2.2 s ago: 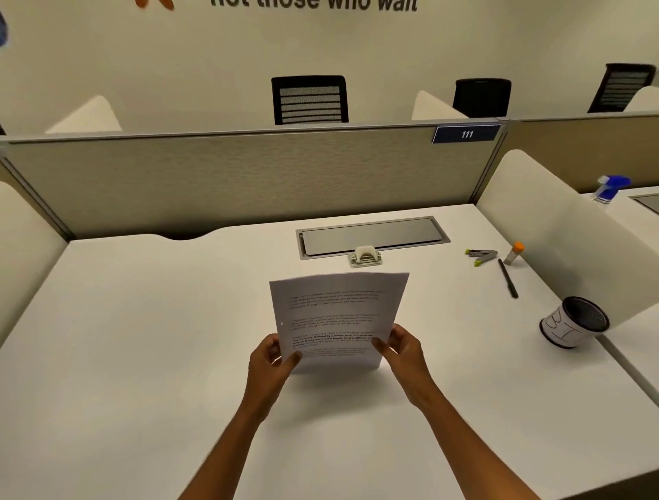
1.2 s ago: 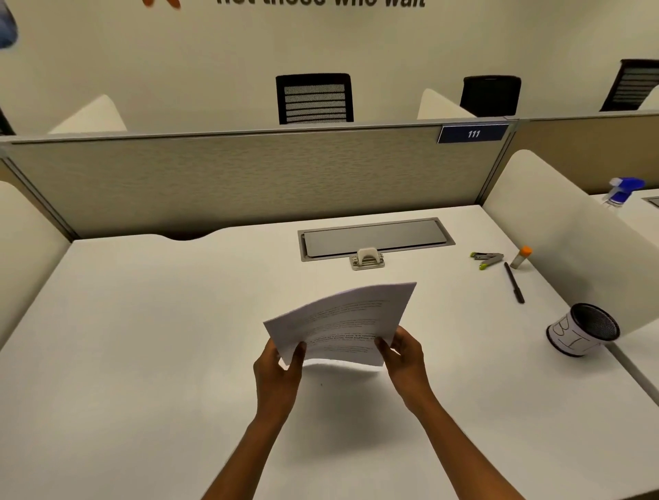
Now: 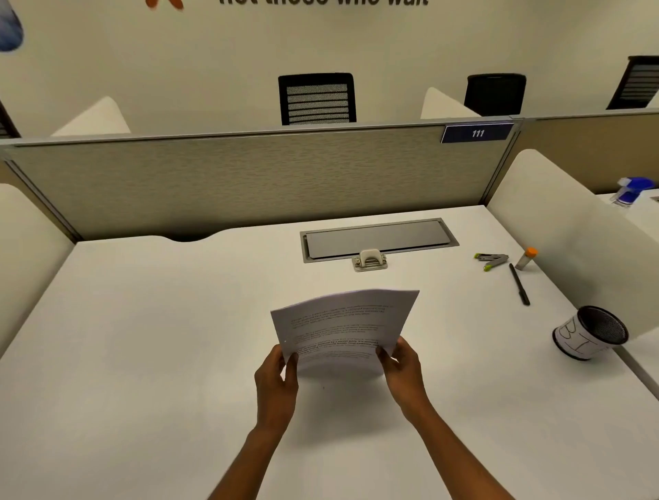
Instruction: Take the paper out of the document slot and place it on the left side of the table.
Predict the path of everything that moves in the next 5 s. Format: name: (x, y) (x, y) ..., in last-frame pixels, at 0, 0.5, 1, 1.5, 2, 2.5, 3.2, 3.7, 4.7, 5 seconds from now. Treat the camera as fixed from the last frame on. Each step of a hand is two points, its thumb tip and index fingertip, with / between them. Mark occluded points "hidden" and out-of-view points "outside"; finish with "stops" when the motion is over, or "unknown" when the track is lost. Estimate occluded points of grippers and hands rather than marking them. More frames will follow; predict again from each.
printed paper sheets: (341, 333) (340, 328) (341, 323) (354, 283) (326, 303) (305, 322) (194, 308) (121, 304) (97, 285) (97, 284)
left hand: (295, 355)/(300, 346) (292, 357)/(300, 350) (289, 366)/(301, 360) (292, 333)/(301, 330) (277, 348)/(285, 350) (262, 373)/(271, 372) (126, 368)/(127, 355) (43, 355)/(46, 347) (32, 324)/(31, 322) (34, 323)/(32, 320)
right hand: (378, 347)/(377, 336) (380, 351)/(378, 342) (385, 368)/(378, 364) (399, 347)/(394, 342) (385, 355)/(379, 350) (363, 362)/(358, 357) (232, 348)/(236, 341) (151, 334)/(153, 328) (116, 310)/(116, 316) (112, 306)/(115, 313)

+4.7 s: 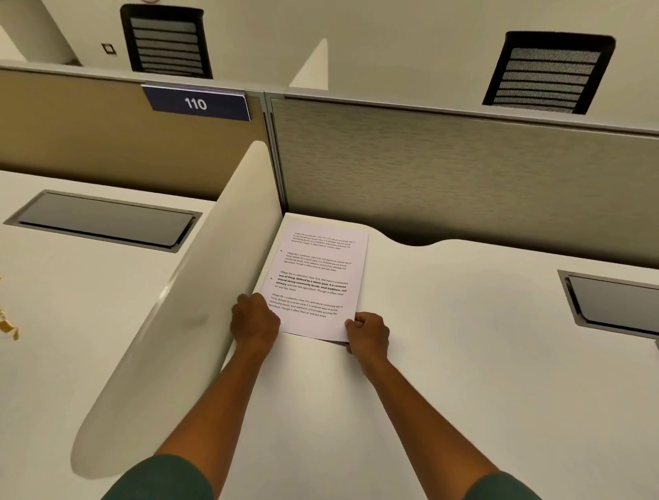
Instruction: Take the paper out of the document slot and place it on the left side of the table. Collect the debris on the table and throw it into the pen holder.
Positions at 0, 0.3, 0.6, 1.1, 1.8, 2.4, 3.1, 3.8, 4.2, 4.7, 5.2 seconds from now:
left hand: (263, 315)/(260, 310) (265, 313)/(260, 307) (265, 311)/(259, 306) (305, 304)/(281, 282) (461, 346)/(421, 284) outside outside/(604, 496) outside outside outside outside
right hand: (349, 325)/(347, 331) (347, 320)/(346, 328) (347, 318)/(344, 326) (365, 315)/(388, 291) (481, 356)/(525, 307) outside outside outside outside outside outside

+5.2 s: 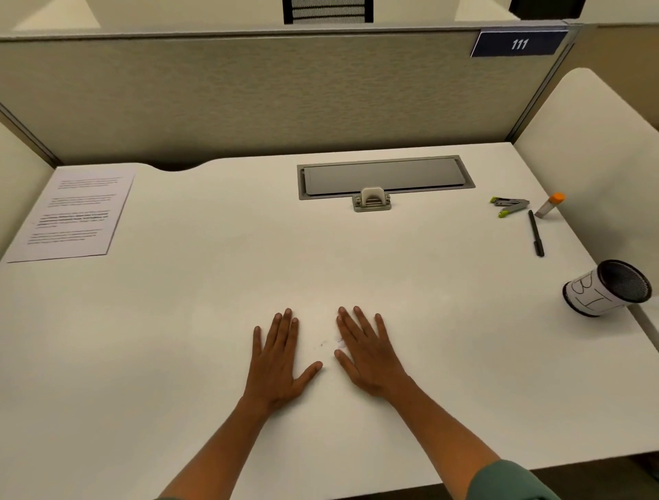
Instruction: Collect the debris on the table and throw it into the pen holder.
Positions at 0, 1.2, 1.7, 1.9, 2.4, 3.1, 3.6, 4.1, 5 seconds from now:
tiny paper scraps: (338, 342) (338, 342) (338, 342) (338, 342) (338, 342) (338, 342) (338, 342) (338, 342) (363, 334)
left hand: (317, 362)/(293, 321) (321, 351)/(301, 310) (306, 362)/(284, 322) (314, 358)/(292, 318) (325, 344)/(304, 306) (354, 368)/(340, 325) (364, 354)/(351, 315) (335, 338)/(319, 306) (335, 339)/(319, 307)
right hand: (340, 351)/(343, 320) (345, 364)/(381, 316) (344, 332)/(378, 295) (327, 352)/(360, 306) (347, 342)/(380, 301) (360, 340)/(389, 299) (371, 348)/(386, 322) (353, 330)/(355, 312) (374, 357)/(364, 347)

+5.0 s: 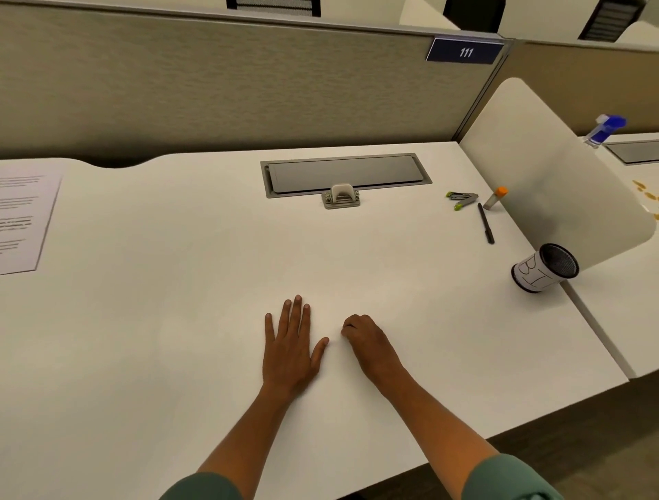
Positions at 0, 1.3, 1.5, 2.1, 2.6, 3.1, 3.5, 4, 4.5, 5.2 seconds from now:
tiny paper scraps: (346, 330) (396, 297) (438, 271) (611, 243) (601, 250) (580, 247) (584, 247) hidden hidden (350, 333)
left hand: (322, 338)/(302, 308) (337, 307)/(317, 280) (372, 290)/(354, 260) (511, 276)/(491, 245) (539, 272)/(515, 243) (530, 267)/(506, 240) (532, 266)/(507, 238) (505, 268)/(484, 232) (423, 276)/(399, 237) (319, 337)/(293, 304)
right hand: (361, 351)/(351, 343) (384, 297)/(385, 291) (421, 273)/(421, 268) (582, 246)/(586, 244) (583, 253)/(586, 248) (571, 252)/(566, 250) (577, 253)/(575, 253) (532, 243)/(554, 219) (449, 258)/(471, 221) (358, 319)/(359, 295)

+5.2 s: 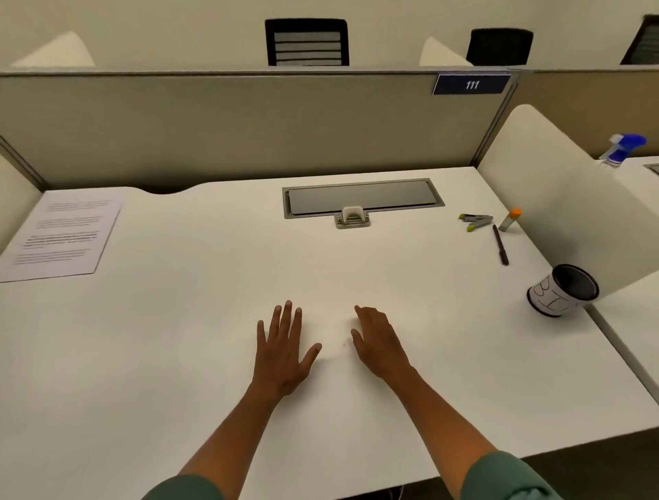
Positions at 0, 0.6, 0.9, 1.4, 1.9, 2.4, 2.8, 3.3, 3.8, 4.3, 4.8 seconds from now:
tiny paper scraps: (347, 342) (355, 345) (359, 347) (356, 349) (352, 352) (344, 352) (345, 348) (344, 348) (374, 333) (448, 288) (571, 269)
left hand: (316, 342)/(295, 311) (315, 361)/(295, 329) (317, 360)/(298, 329) (318, 358)/(300, 326) (318, 359)/(300, 327) (318, 358)/(300, 327) (318, 358)/(300, 326) (318, 357)/(299, 325) (323, 343)/(306, 312) (404, 309)/(389, 276) (517, 296)/(498, 261)
right hand: (355, 329)/(359, 307) (342, 352)/(342, 350) (364, 353)/(361, 350) (354, 358)/(354, 342) (382, 351)/(371, 338) (350, 358)/(344, 356) (365, 387)/(351, 373) (364, 384)/(351, 368) (372, 337)/(373, 332) (448, 289)/(448, 286) (570, 270)/(573, 268)

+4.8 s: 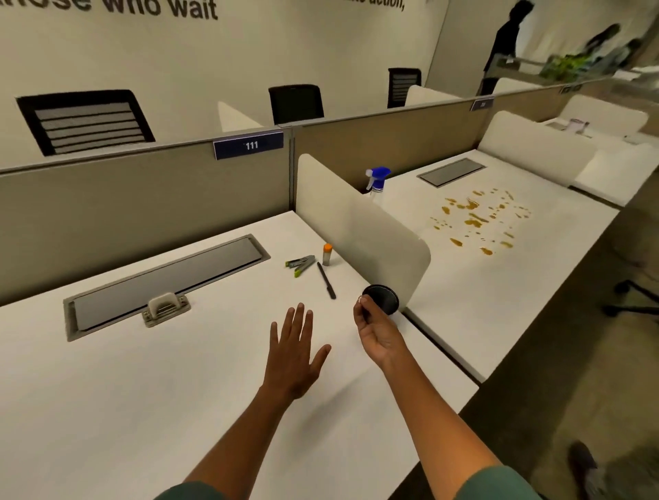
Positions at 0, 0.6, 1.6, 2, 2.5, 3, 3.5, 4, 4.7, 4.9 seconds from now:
tiny paper scraps: (361, 299) (384, 289) (356, 292) hidden hidden hidden hidden hidden hidden hidden
left hand: (327, 344)/(308, 312) (353, 323)/(334, 299) (320, 331)/(298, 305) (246, 371)/(223, 343) (143, 474)/(123, 444) outside/(117, 475) outside/(115, 474) outside/(116, 476) outside/(174, 480) outside/(176, 481)
right hand: (358, 303)/(361, 298) (385, 290)/(387, 284) (363, 295)/(356, 292) (267, 358)/(265, 346) (205, 458)/(199, 447) (182, 488)/(178, 484) (189, 481)/(186, 486) (191, 459)/(183, 470) (200, 469)/(199, 467) (208, 474)/(210, 467)

